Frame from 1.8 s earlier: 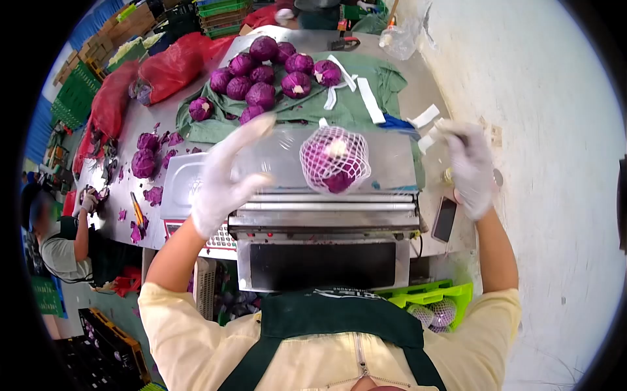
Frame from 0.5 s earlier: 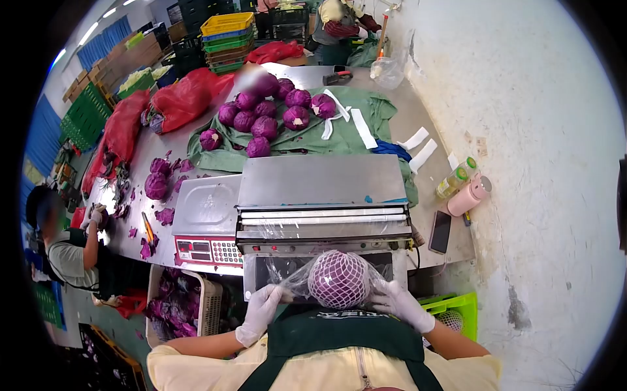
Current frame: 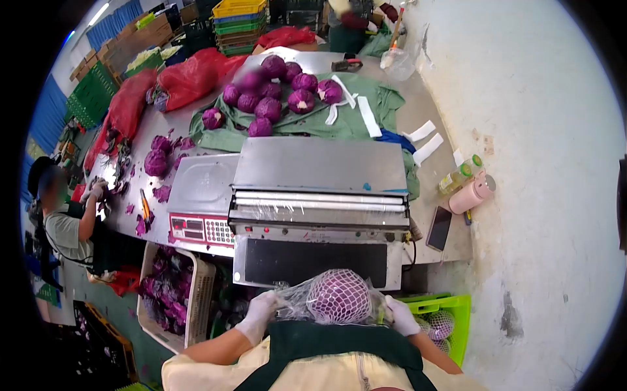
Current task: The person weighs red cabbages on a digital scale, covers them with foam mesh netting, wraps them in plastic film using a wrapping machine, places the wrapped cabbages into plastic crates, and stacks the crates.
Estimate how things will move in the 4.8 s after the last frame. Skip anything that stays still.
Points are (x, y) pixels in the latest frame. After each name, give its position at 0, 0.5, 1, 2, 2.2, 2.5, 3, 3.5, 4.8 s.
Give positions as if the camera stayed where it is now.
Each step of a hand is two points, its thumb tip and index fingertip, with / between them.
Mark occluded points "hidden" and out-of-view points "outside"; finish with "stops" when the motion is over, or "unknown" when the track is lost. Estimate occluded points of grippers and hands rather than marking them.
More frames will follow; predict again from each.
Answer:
red cabbage in white foam net: (339, 297) (332, 300) (271, 309) outside outside outside outside stops
clear plastic film sheet: (333, 300) (332, 300) (271, 309) outside outside outside outside stops
left hand: (278, 291)/(285, 298) (318, 280)/(323, 275) (284, 266)/(285, 271) (389, 344)/(389, 343) (399, 352)/(399, 351) (420, 335)/(425, 328) (435, 342)/(453, 334) (435, 342)/(451, 338) outside
right hand: (382, 299)/(378, 302) (336, 300)/(331, 281) (310, 291)/(301, 270) outside outside outside outside outside outside

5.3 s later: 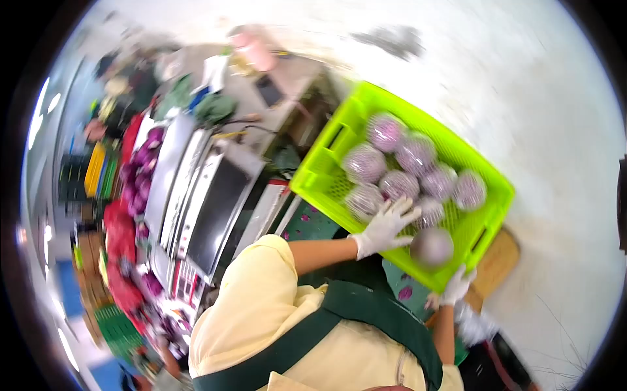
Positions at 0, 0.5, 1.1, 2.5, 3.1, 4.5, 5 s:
red cabbage: (154, 286) (154, 286) (154, 286) (154, 286) (149, 285) (149, 253) (149, 253)
white foam net sleeve: (219, 71) (219, 71) (219, 71) (140, 175) (157, 175) (136, 253) (147, 260)
left hand: (410, 240)/(420, 209) (265, 240)/(253, 206) (151, 233)/(146, 219) (138, 259)/(131, 253) (151, 284)/(144, 293) (131, 254)/(129, 249) (131, 263)/(132, 259)
right hand: (464, 265)/(473, 264) (469, 236)/(481, 229) (206, 99)/(204, 98) (138, 178)/(139, 169) (154, 180)/(152, 174) (134, 250)/(134, 244) (135, 262)/(140, 262)

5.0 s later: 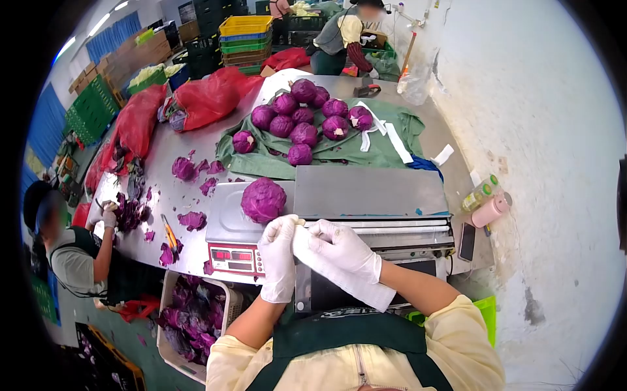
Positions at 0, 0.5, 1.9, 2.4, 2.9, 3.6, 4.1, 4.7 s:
red cabbage: (264, 200) (264, 200) (250, 218) (261, 289) (361, 275) (370, 186) (359, 188) (348, 196)
white foam net sleeve: (343, 271) (325, 282) (252, 219) (257, 293) (362, 274) (373, 187) (361, 189) (348, 197)
large green sack of foam sleeves: (384, 63) (384, 63) (384, 63) (384, 63) (384, 63) (414, 93) (414, 102) (433, 106)
left hand: (286, 219)/(290, 215) (281, 228)/(277, 224) (217, 226)/(238, 213) (230, 245)/(269, 253) (314, 243)/(307, 214) (360, 163)/(357, 159) (348, 167)/(349, 168) (332, 174)/(340, 173)
right hand: (309, 238)/(307, 240) (294, 235)/(293, 235) (260, 200)/(264, 199) (280, 260)/(278, 272) (382, 242)/(357, 247) (375, 141)/(366, 110) (459, 128)/(454, 124) (469, 146)/(466, 129)

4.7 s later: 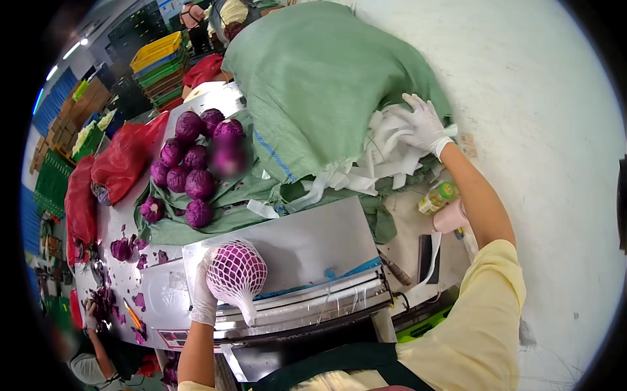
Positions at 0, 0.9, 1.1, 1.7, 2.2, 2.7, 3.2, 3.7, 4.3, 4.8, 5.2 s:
red cabbage: (236, 272) (236, 276) (236, 276) (236, 276) (236, 276) (236, 276) (237, 277) (262, 280) (237, 284) (237, 284) (255, 295)
white foam net sleeve: (236, 275) (237, 280) (237, 280) (237, 280) (237, 280) (237, 280) (238, 281) (266, 283) (237, 284) (237, 284) (255, 295)
white foam net sleeve: (429, 266) (428, 262) (476, 220) (400, 196) stops
clear plastic film sheet: hidden hidden hidden (280, 328) (284, 324) (274, 340) (281, 345) (278, 339) (275, 332) (199, 320) (247, 303)
left hand: (205, 258)/(218, 248) (200, 261)/(207, 244) (187, 270)/(193, 253) (195, 333)/(195, 320) (224, 327)/(229, 323) (199, 327)/(200, 321) (216, 284)/(207, 253) (248, 285)/(226, 259) (227, 327)/(235, 318) (193, 334)/(153, 288) (240, 298)/(244, 271)
right hand: (404, 137)/(395, 111) (432, 279)/(428, 270) (473, 252)/(477, 245) (369, 290)/(339, 285) (366, 295)/(364, 295) (409, 384)/(409, 384) (287, 316)/(289, 280) (294, 284)/(291, 252) (349, 302)/(350, 299) (299, 243)/(280, 233) (280, 325)/(254, 287)

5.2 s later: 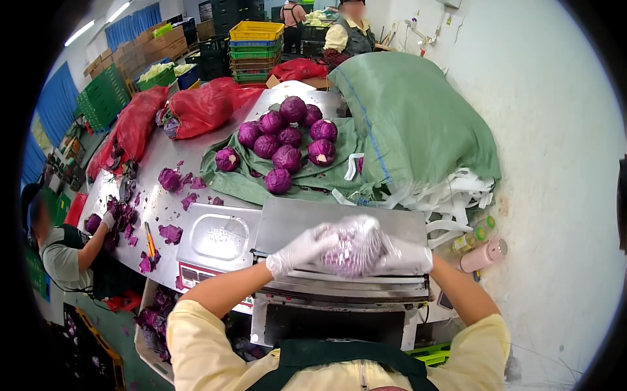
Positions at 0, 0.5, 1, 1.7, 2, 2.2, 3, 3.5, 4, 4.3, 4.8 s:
red cabbage: (351, 246) (356, 340) (359, 342) (311, 368) (287, 390) (287, 387) outside outside stops
white foam net sleeve: (351, 246) (356, 340) (358, 341) (311, 368) (287, 390) (287, 387) outside outside stops
clear plastic film sheet: (355, 244) (362, 337) (362, 344) (312, 368) (292, 390) (291, 388) outside outside stops
left hand: (339, 244)/(339, 230) (337, 331)/(346, 336) (309, 335)/(315, 344) (332, 346)/(329, 345) outside outside outside outside (440, 386)/(456, 383) outside outside
right hand: (369, 272)/(356, 238) (378, 353)/(382, 361) (416, 354)/(411, 364) (346, 362)/(343, 356) (314, 383)/(312, 371) outside/(340, 389) outside outside outside outside outside

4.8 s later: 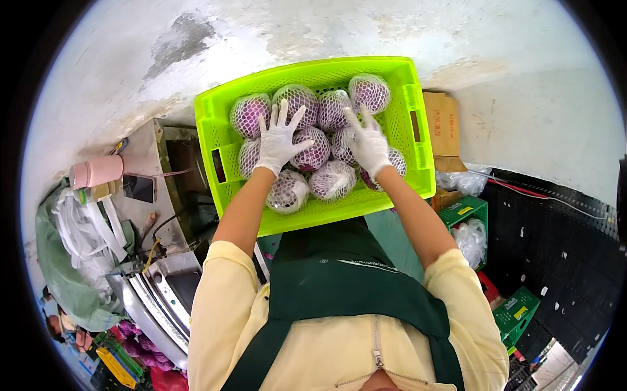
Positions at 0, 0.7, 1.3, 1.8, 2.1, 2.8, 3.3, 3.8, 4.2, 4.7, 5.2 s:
left hand: (312, 142)/(305, 107) (313, 142)/(305, 107) (339, 186)/(342, 170) (494, 257)/(494, 249) (468, 246)/(461, 243) (489, 250)/(482, 247) (524, 307)/(523, 305) (502, 363)/(502, 360) (506, 354)/(509, 348) (509, 346)/(511, 342) (511, 345)/(511, 343)
right hand: (352, 141)/(349, 112) (374, 138)/(379, 113) (437, 251)/(450, 241) (447, 316)/(447, 313) (424, 326)/(421, 323) (429, 328)/(428, 325) (413, 338)/(412, 336) (410, 371)/(408, 369) (443, 381)/(443, 379) (490, 373)/(490, 371) (501, 358)/(500, 357)

